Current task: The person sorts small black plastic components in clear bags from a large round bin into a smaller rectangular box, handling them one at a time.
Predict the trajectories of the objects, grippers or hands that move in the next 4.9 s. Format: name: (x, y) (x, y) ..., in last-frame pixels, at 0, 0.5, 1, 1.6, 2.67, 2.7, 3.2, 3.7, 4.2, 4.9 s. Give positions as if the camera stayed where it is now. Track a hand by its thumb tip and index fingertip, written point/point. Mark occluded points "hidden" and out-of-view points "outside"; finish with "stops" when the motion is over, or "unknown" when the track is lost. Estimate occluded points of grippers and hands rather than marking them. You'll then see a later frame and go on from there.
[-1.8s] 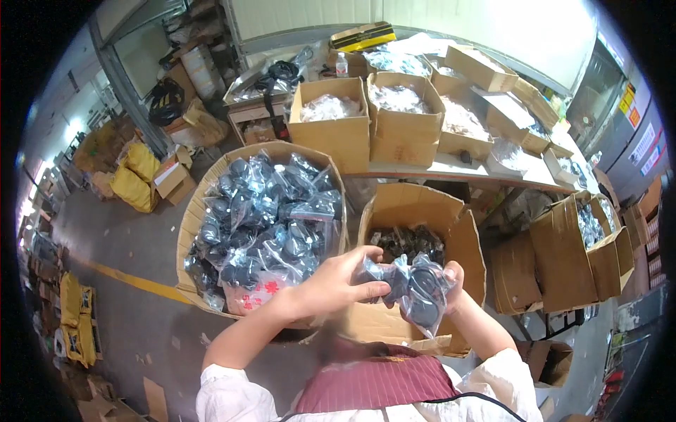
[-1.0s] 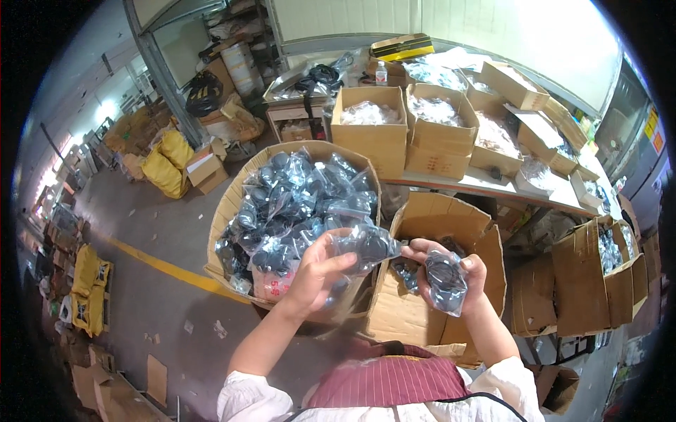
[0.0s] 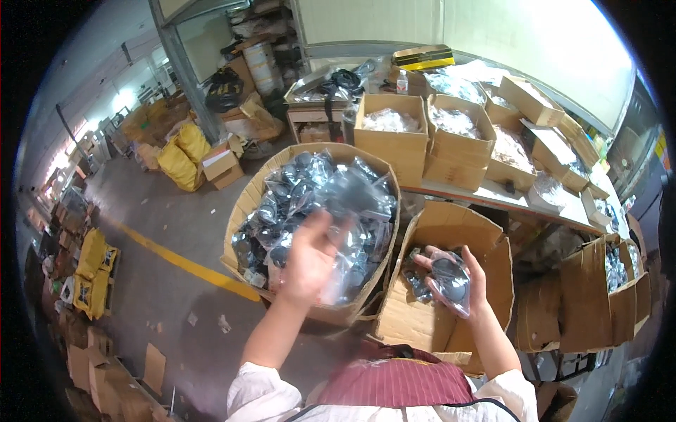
clear bag of black casters: (450, 281) (433, 276) (435, 271) (391, 227) hidden hidden hidden hidden hidden hidden
clear bag of black casters: hidden hidden hidden hidden hidden hidden (449, 250) (409, 255) stops
left hand: (322, 215)/(327, 204) (424, 296)/(430, 286) (414, 289)/(419, 276) (380, 235)/(396, 232) (387, 284)/(391, 265) (388, 284)/(394, 265) (398, 274)/(401, 255) (399, 271)/(396, 247) (394, 271)/(391, 239) (375, 254)/(386, 240)
right hand: (470, 245)/(429, 248) (444, 275)/(425, 227) (452, 242)/(428, 223) (427, 270)/(415, 229) (439, 303)/(440, 294) (440, 303)/(441, 294) (452, 263)/(450, 242) (426, 282)/(418, 231) (438, 277)/(418, 233) (432, 269)/(419, 235)

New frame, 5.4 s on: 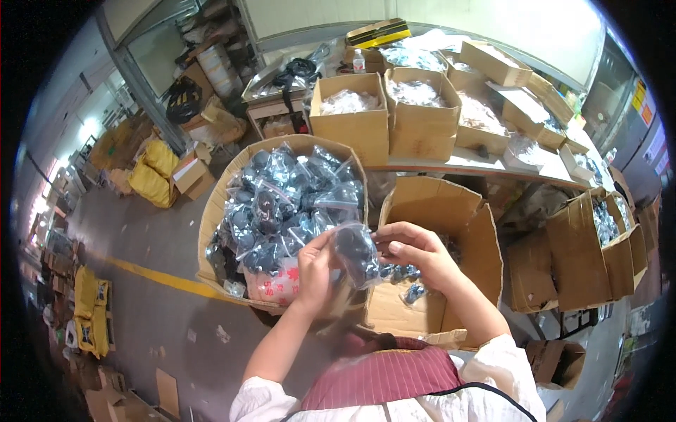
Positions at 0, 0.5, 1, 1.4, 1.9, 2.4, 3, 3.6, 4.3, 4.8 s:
clear bag of black casters: hidden hidden hidden hidden (402, 294) (399, 267) (384, 273) (343, 287) hidden hidden
clear bag of black casters: hidden hidden hidden hidden hidden (442, 270) (433, 267) (403, 272) (393, 253) (380, 267)
left hand: (333, 238)/(346, 227) (336, 241)/(349, 226) (295, 221)/(324, 217) (338, 262)/(334, 248) (343, 265)/(340, 251) (356, 254)/(360, 244) (373, 309)/(369, 271) (330, 305)/(319, 273) (361, 263)/(368, 247) (359, 276)/(358, 248)
right hand: (393, 246)/(379, 233) (392, 251)/(382, 249) (394, 243)/(398, 232) (407, 306)/(393, 286) (398, 315)/(399, 303) (461, 263)/(432, 268) (459, 252)/(422, 246) (419, 258)/(386, 255) (405, 284)/(396, 235) (388, 292)/(392, 248)

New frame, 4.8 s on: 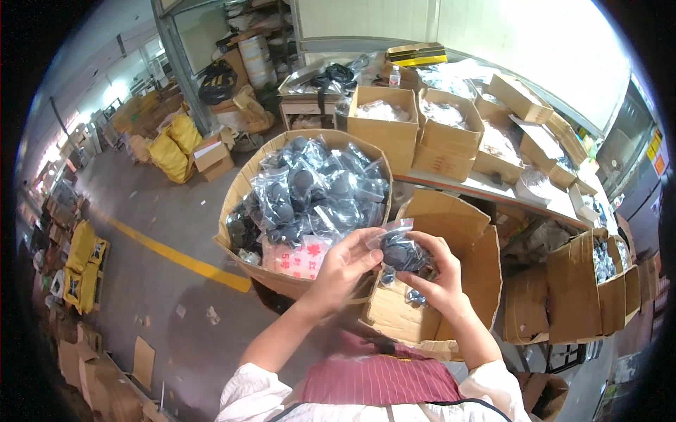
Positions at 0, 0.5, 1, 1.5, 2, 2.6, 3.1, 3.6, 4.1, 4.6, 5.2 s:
clear bag of black casters: (399, 250) (380, 237) (315, 174) hidden hidden hidden hidden hidden hidden hidden hidden
clear bag of black casters: (416, 296) (416, 296) (416, 296) (416, 296) (414, 296) (406, 311) (431, 232) (428, 220) (428, 218) (429, 219) (419, 216)
left hand: (380, 253)/(382, 231) (363, 230)/(373, 226) (306, 188)/(323, 178) (332, 187)/(334, 173) (250, 165)/(248, 156) (241, 184)/(242, 181) (409, 228)/(406, 192) (421, 224)/(416, 212) (423, 226)/(418, 213) (423, 223)/(414, 204) (416, 204)/(412, 208)
right hand: (402, 276)/(413, 234) (408, 248)/(401, 219) (431, 240)/(426, 227) (427, 270)/(427, 263) (421, 304)/(425, 295) (405, 311)/(402, 304) (436, 250)/(426, 229) (445, 224)/(425, 218) (444, 213)/(424, 215) (459, 212)/(425, 217) (435, 235)/(433, 220)

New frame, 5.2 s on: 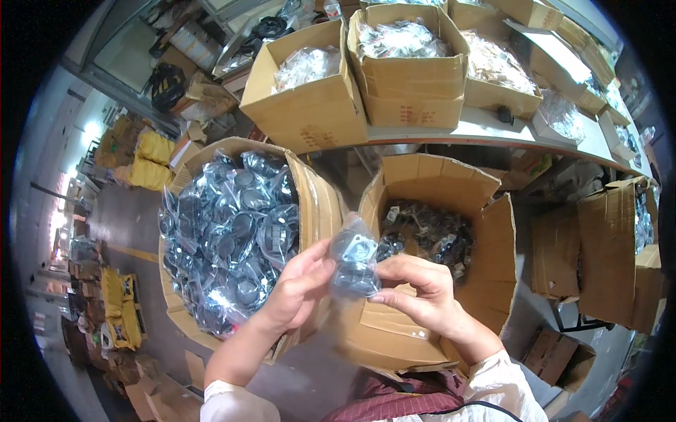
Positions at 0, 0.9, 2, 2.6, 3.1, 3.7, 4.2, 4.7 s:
clear bag of black casters: (354, 261) (313, 296) hidden hidden hidden hidden hidden hidden
clear bag of black casters: hidden hidden (440, 334) (443, 339) (394, 362) (357, 327) (387, 327) (375, 336)
clear bag of black casters: hidden hidden (475, 346) (482, 356) (444, 365) (425, 355) (426, 343) (425, 345)
left hand: (334, 260)/(349, 238) (309, 282)/(317, 257) (188, 284)/(185, 263) (377, 348)/(385, 328) (403, 366)/(413, 347) (354, 354)/(360, 308) (356, 348)/(372, 326) (352, 353)/(358, 320)
right hand: (378, 299)/(375, 270) (385, 269)/(386, 246) (503, 328)/(464, 320) (520, 337)/(462, 317) (482, 337)/(412, 329) (452, 341)/(405, 322) (450, 325)/(412, 325) (448, 319)/(402, 325)

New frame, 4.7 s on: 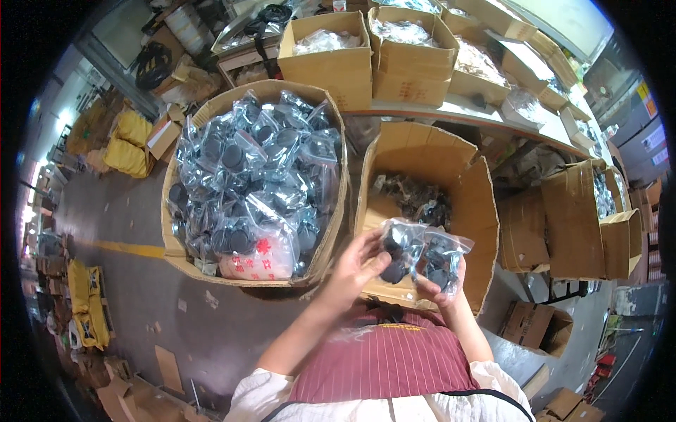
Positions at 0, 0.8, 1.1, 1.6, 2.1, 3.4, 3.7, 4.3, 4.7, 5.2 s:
clear bag of black casters: (399, 250) (389, 248) (391, 247) (390, 251) (390, 275) (382, 233) (412, 246) (377, 226) (229, 134) hidden
clear bag of black casters: (440, 261) (459, 261) (464, 266) (457, 279) (452, 292) (446, 279) (431, 282) (406, 269) (384, 218) (361, 227)
left hand: (388, 256)/(386, 232) (395, 263)/(387, 227) (395, 264)/(384, 226) (389, 270)/(384, 231) (391, 297)/(390, 255) (371, 252)/(373, 220) (395, 267)/(393, 236) (368, 252)/(365, 221) (222, 193)/(235, 169) (335, 239)/(330, 202)
right hand: (454, 238)/(421, 240) (478, 235)/(427, 233) (485, 242)/(432, 243) (487, 266)/(425, 252) (482, 297)/(420, 272) (458, 283)/(437, 241) (437, 284)/(421, 242) (402, 277)/(390, 224) (400, 228)/(371, 184) (373, 253)/(377, 195)

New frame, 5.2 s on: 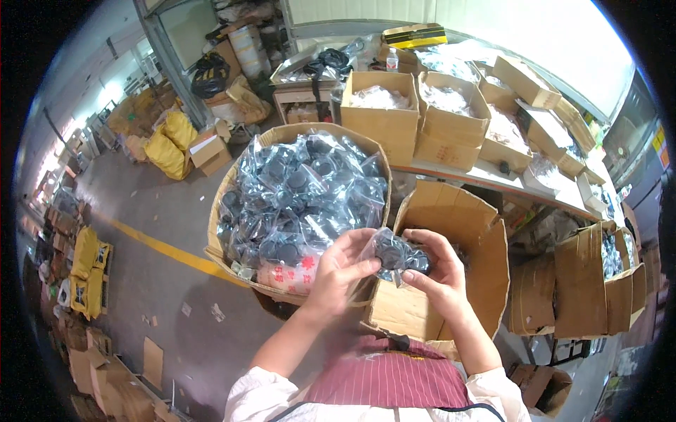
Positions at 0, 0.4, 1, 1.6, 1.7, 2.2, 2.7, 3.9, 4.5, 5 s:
clear bag of black casters: hidden hidden hidden hidden hidden hidden hidden (348, 170) (327, 166) (283, 156)
clear bag of black casters: hidden hidden hidden hidden hidden hidden hidden (389, 166) (361, 155) (361, 160)
left hand: (377, 262)/(377, 234) (381, 271)/(385, 242) (350, 255)/(349, 245) (284, 144)/(278, 130) (308, 173)/(305, 160) (292, 181)/(286, 169) (296, 179)/(290, 175) (344, 195)/(345, 176) (348, 205)/(360, 179) (293, 158)/(288, 148)
right hand: (404, 278)/(414, 233) (410, 275)/(415, 247) (414, 276)/(422, 250) (446, 250)/(453, 236) (447, 265)/(456, 254) (431, 276)/(435, 250) (421, 288)/(426, 273) (383, 178)/(390, 163) (357, 152)/(362, 149) (355, 163)/(360, 155)

